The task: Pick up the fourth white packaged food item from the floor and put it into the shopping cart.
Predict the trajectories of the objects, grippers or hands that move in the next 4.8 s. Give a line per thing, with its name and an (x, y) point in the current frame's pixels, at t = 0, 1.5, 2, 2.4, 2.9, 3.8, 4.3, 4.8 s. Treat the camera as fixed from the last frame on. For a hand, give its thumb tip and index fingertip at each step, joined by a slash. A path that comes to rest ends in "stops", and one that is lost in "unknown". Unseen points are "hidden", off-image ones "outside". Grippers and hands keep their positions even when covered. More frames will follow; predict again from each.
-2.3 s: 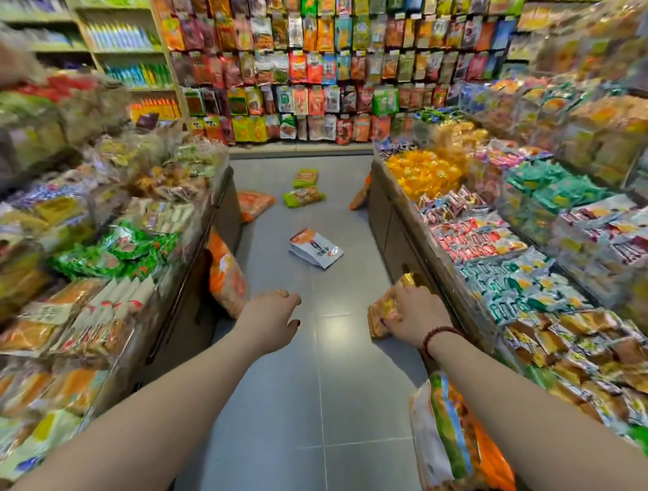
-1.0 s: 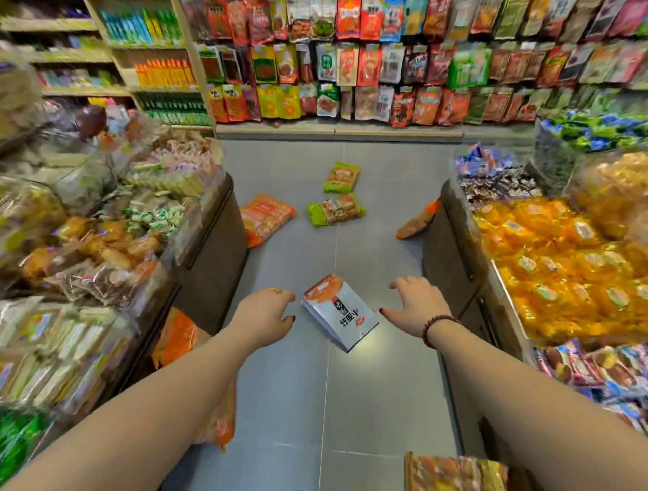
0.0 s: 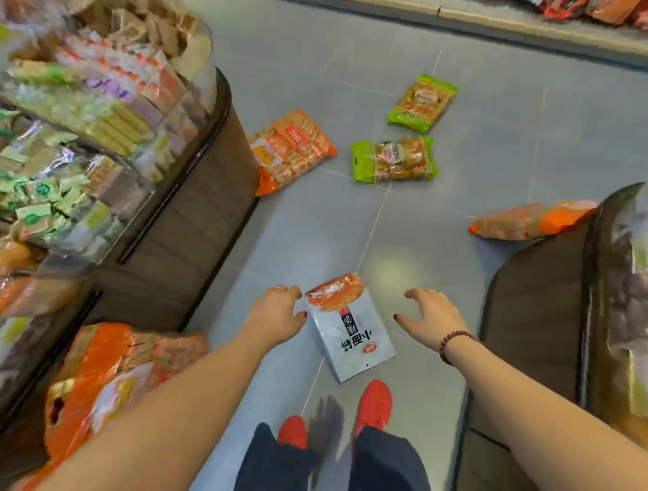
white spicy-strip snack packet: (349, 326) (343, 307) (294, 181) (82, 6) hidden hidden hidden hidden
left hand: (304, 310)/(298, 292) (306, 285)/(299, 294) (214, 133)/(209, 155) outside unknown
right hand: (395, 313)/(405, 293) (368, 273)/(370, 277) (344, 109)/(349, 117) outside unknown

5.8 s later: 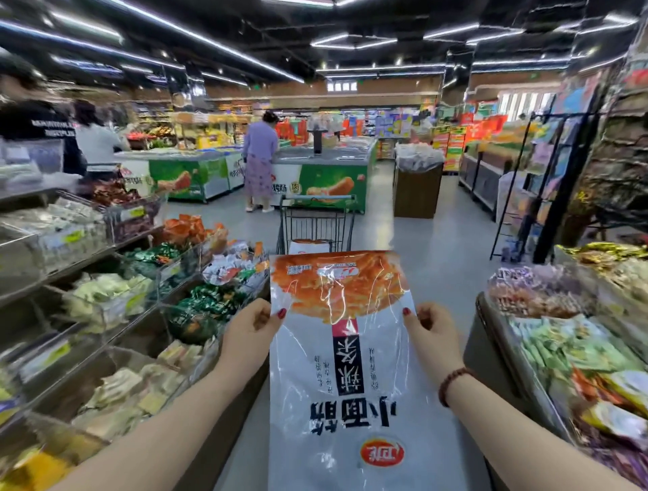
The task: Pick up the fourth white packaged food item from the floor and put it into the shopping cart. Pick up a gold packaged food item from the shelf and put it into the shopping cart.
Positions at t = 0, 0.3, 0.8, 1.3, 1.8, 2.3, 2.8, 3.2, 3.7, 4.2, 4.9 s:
white spicy-strip snack packet: (351, 373) (335, 337) (320, 308) (315, 281) (304, 277) (310, 301) (312, 333) (313, 341) (311, 340) (311, 340) hidden
left hand: (281, 307)/(263, 328) (278, 266)/(266, 278) (272, 233)/(263, 243) (287, 218)/(282, 224) (278, 221)/(278, 219) (279, 242)/(279, 241) (279, 266)/(278, 267) (275, 265)/(278, 267) (294, 246)/(293, 242) (371, 248)/(378, 241) (512, 344)/(540, 343)
right hand: (406, 307)/(410, 317) (369, 268)/(372, 271) (336, 236)/(339, 238) (333, 222)/(336, 222) (321, 224)/(326, 222) (320, 241)/(320, 239) (320, 265)/(319, 263) (322, 277)/(321, 279) (328, 253)/(335, 249) (384, 254)/(397, 249) (526, 378)/(570, 392)

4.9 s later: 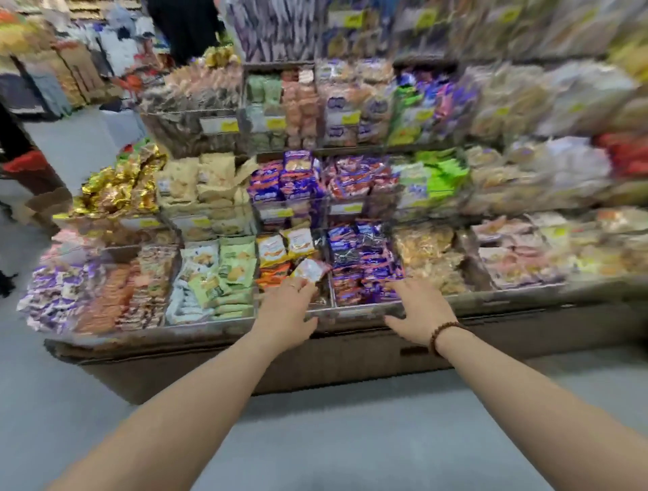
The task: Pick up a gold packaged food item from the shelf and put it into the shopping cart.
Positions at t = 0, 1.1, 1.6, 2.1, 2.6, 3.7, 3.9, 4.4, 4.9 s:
left hand: (319, 313)/(316, 286) outside outside outside outside outside outside outside outside
right hand: (379, 313)/(384, 281) outside outside outside outside outside outside outside outside

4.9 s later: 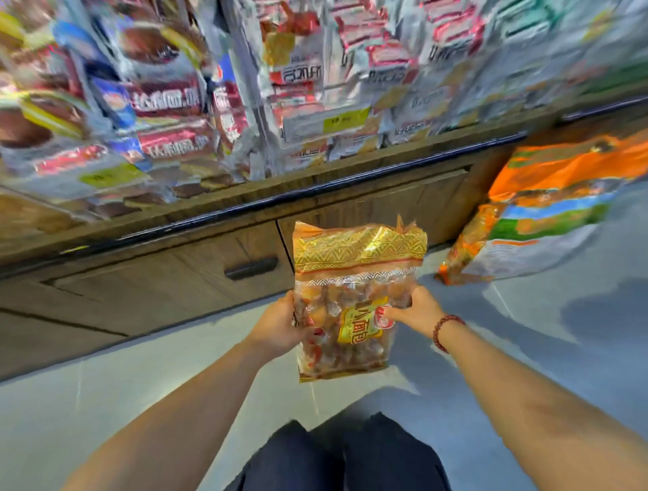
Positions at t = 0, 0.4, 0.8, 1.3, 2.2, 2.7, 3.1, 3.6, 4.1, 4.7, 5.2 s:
gold bag of mini bread rolls: (351, 302) (572, 234) hidden hidden hidden hidden hidden hidden hidden outside outside
left hand: (326, 330)/(314, 297) (471, 278)/(443, 220) unknown
right hand: (382, 311)/(389, 295) (638, 280)/outside unknown

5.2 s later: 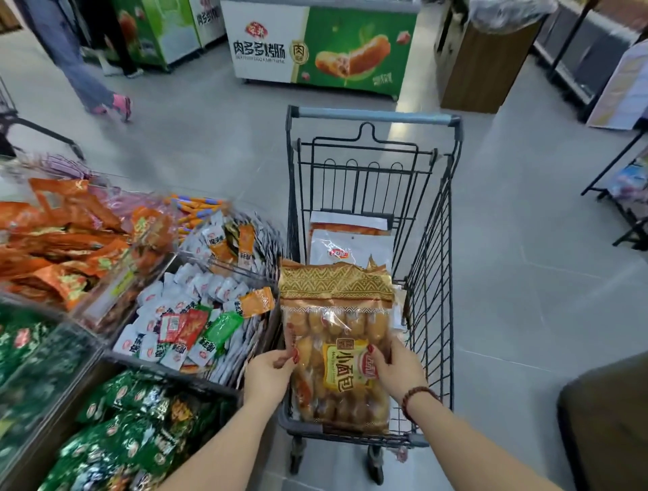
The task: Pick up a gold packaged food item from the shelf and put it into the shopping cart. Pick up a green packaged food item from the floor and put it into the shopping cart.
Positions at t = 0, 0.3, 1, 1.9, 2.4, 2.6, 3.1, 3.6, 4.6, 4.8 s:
gold bag of mini bread rolls: (338, 347) (358, 347) (358, 347) hidden hidden hidden hidden hidden hidden hidden
left hand: (292, 355)/(289, 350) (291, 376)/(284, 352) outside unknown
right hand: (372, 345)/(376, 341) (384, 384)/(386, 369) outside unknown

